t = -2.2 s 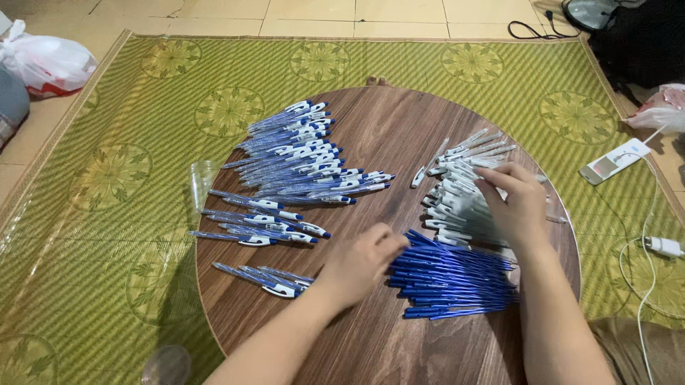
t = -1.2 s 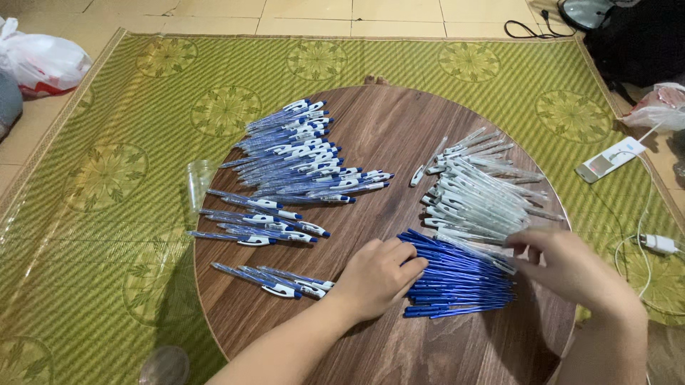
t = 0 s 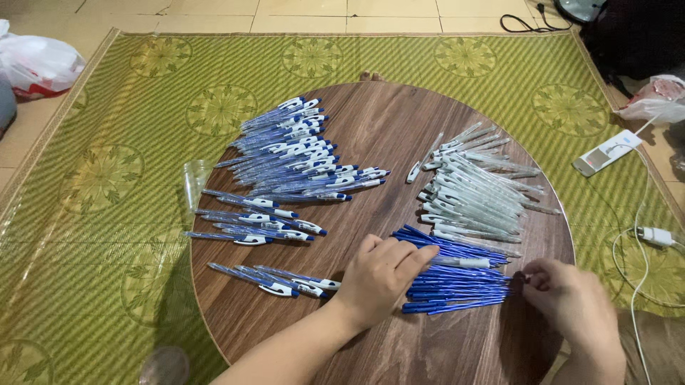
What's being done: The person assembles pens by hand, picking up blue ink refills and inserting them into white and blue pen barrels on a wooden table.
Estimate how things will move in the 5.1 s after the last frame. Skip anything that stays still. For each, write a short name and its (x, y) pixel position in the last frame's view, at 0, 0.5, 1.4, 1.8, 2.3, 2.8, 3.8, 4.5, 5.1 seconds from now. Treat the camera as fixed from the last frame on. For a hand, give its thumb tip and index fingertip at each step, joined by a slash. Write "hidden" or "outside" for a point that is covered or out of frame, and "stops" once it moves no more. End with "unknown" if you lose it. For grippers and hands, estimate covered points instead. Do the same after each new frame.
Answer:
clear pen barrel with white clip: (449, 262) (450, 260) (453, 263) (485, 255) (499, 186) hidden hidden hidden hidden
blue and white pen: (284, 282) (284, 282) (284, 282) (284, 282) (287, 285) (332, 252) (408, 253) (411, 245) (420, 240)
left hand: (424, 262)/(434, 249) (422, 267)/(435, 252) (427, 273)/(441, 252) (435, 284)/(441, 253) (328, 294)/(319, 276) (363, 254)/(353, 254) (383, 242)/(390, 231) (369, 219)/(358, 249) (390, 237)/(398, 221)
right hand: (526, 292)/(526, 276) (514, 270)/(530, 260) (485, 275)/(495, 269) (482, 262)/(480, 256) (482, 180)/(479, 171) (467, 177)/(465, 163) (397, 245)/(386, 253) (396, 246)/(396, 232) (402, 241)/(404, 231)

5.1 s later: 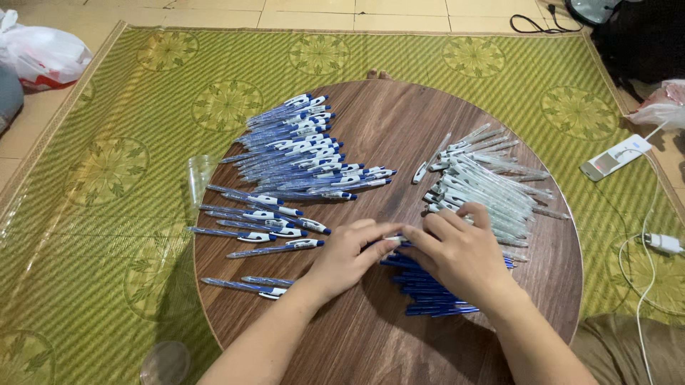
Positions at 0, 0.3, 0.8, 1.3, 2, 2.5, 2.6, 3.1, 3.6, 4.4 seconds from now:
blue and white pen: (426, 242) (450, 227) (472, 216) (508, 179) (505, 194) hidden hidden hidden hidden hidden
blue and white pen: (275, 249) (275, 249) (275, 249) (275, 249) (275, 249) (275, 249) (275, 248) (365, 233) (416, 232) (424, 229)
blue ink refill: hidden (412, 238) (413, 228) (440, 252) hidden hidden hidden hidden hidden hidden
left hand: (395, 238)/(404, 222) (391, 242)/(400, 241) (385, 233)/(394, 228) (402, 264)/(409, 260) (391, 241)/(395, 223) (319, 257)/(306, 241) (319, 252)/(312, 237) (345, 219)/(347, 215) (377, 226)/(374, 229) (366, 218)/(375, 219)
right hand: (407, 242)/(409, 232) (408, 245)/(435, 228) (437, 228)/(460, 216) (488, 186)/(491, 171) (479, 190)/(485, 180) (480, 183)/(484, 178) (481, 183)/(484, 178) (428, 226)/(433, 201) (413, 237)/(402, 220) (409, 238)/(415, 221)

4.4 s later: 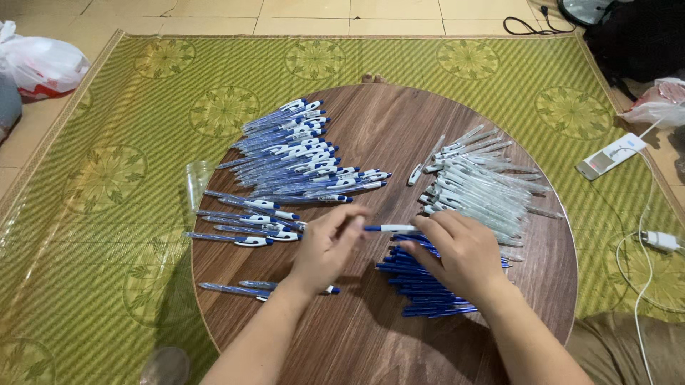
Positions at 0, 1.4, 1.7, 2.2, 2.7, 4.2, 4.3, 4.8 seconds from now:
blue and white pen: (420, 230) (523, 172) (505, 188) (489, 199) hidden hidden hidden hidden
blue and white pen: (285, 221) (285, 221) (285, 221) (285, 221) (285, 221) (395, 244) (403, 242) (408, 233)
blue ink refill: (401, 229) (432, 245) (435, 248) hidden hidden hidden hidden hidden
left hand: (362, 220)/(372, 222) (391, 254)/(400, 247) (398, 255)/(406, 247) (406, 268)/(419, 260) (405, 254)/(409, 237) (376, 237)/(369, 215) (387, 238)/(381, 220) (364, 221)/(368, 227)
right hand: (406, 240)/(412, 223) (522, 168)/(519, 172) (482, 188)/(482, 175) (470, 194)/(463, 184) (473, 192)/(469, 181) (385, 247)/(380, 230) (390, 245)/(382, 224) (420, 235)/(399, 220)

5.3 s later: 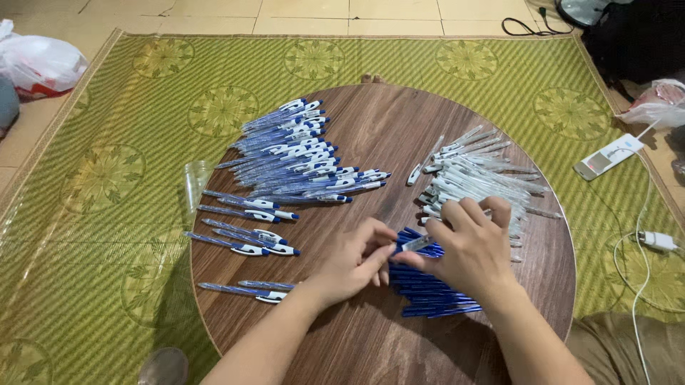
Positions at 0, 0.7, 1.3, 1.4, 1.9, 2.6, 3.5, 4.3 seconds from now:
blue and white pen: (441, 234) (459, 226) (508, 180) (505, 177) (494, 194) hidden hidden hidden
blue and white pen: (287, 287) (287, 287) (287, 287) (287, 287) (287, 287) (291, 288) (395, 235) (424, 236)
blue ink refill: (420, 243) (429, 242) (435, 246) (442, 255) hidden hidden hidden hidden
left hand: (391, 249)/(397, 236) (402, 251)/(416, 239) (398, 256)/(402, 246) (407, 268)/(412, 256) (418, 276)/(421, 265) (330, 311)/(324, 285) (365, 224)/(364, 216) (390, 237)/(387, 221)
right hand: (395, 251)/(438, 238) (415, 244)/(452, 235) (505, 177)/(505, 174) (500, 181)/(504, 174) (473, 192)/(467, 183) (476, 187)/(476, 178) (398, 243)/(390, 227) (412, 232)/(408, 226)

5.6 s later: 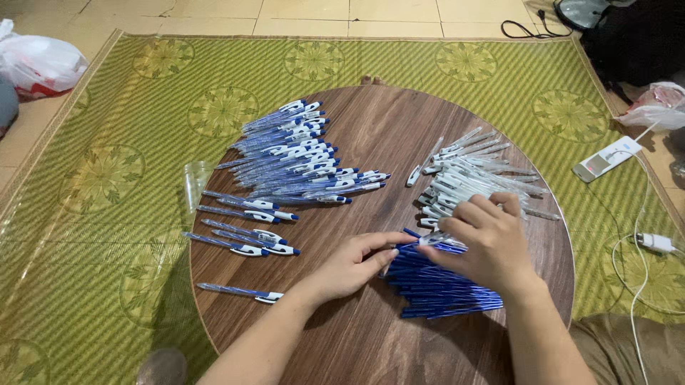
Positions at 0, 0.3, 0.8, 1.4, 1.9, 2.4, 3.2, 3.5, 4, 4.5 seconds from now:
blue and white pen: (460, 231) (494, 220) (497, 217) (494, 219) (482, 228) (507, 202) (494, 187) hidden hidden hidden
blue and white pen: (247, 292) (247, 292) (247, 292) (247, 292) (247, 292) (247, 292) (247, 292) (247, 292) (265, 297) (410, 251)
blue ink refill: (423, 241) (422, 225) (425, 217) (415, 225) (423, 234) (422, 240) hidden hidden hidden hidden
left hand: (398, 248)/(416, 232) (381, 239)/(395, 232) (379, 234)/(388, 219) (381, 232)/(392, 220) (387, 248)/(400, 229) (379, 248)/(394, 235) (418, 278)/(425, 266) (375, 247)/(383, 235) (306, 311)/(293, 298) (390, 240)/(388, 230)
right hand: (419, 241)/(443, 230) (451, 220)/(475, 214) (454, 216)/(475, 212) (452, 223)/(473, 216) (442, 229)/(464, 222) (476, 197)/(489, 195) (479, 181)/(472, 172) (476, 183)/(472, 172) (472, 189)/(475, 172) (399, 260)/(395, 235)

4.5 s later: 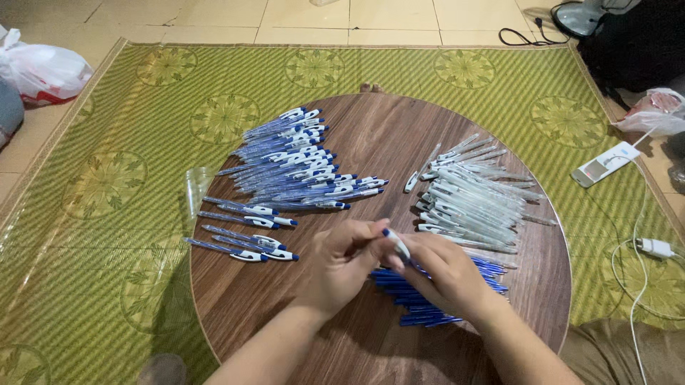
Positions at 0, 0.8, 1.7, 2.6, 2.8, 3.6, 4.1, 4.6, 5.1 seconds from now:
blue and white pen: (409, 258) (415, 249) (451, 225) (522, 189) (514, 186) (493, 197) hidden hidden hidden
blue ink refill: hidden hidden (425, 238) (411, 227) (410, 226) (441, 257) hidden hidden hidden
blue and white pen: hidden hidden hidden (341, 195) (341, 195) (341, 195) (341, 195) (353, 197) (362, 176)
blue and white pen: (304, 205) (304, 205) (304, 205) (304, 205) (304, 205) (304, 205) (304, 205) (326, 212) (327, 213)
left hand: (389, 247)/(387, 237) (375, 233)/(365, 248) (399, 252)/(412, 236) (388, 241)/(394, 236) (388, 241)/(392, 237) (422, 279)/(425, 266) (332, 214)/(327, 193) (340, 221)/(340, 215) (351, 225)/(351, 216)
right hand: (399, 267)/(394, 242) (411, 250)/(403, 243) (443, 223)/(430, 224) (482, 202)/(499, 187) (500, 186)/(509, 172) (471, 189)/(469, 179) (472, 191)/(474, 179) (471, 192)/(472, 179) (464, 195)/(464, 183)

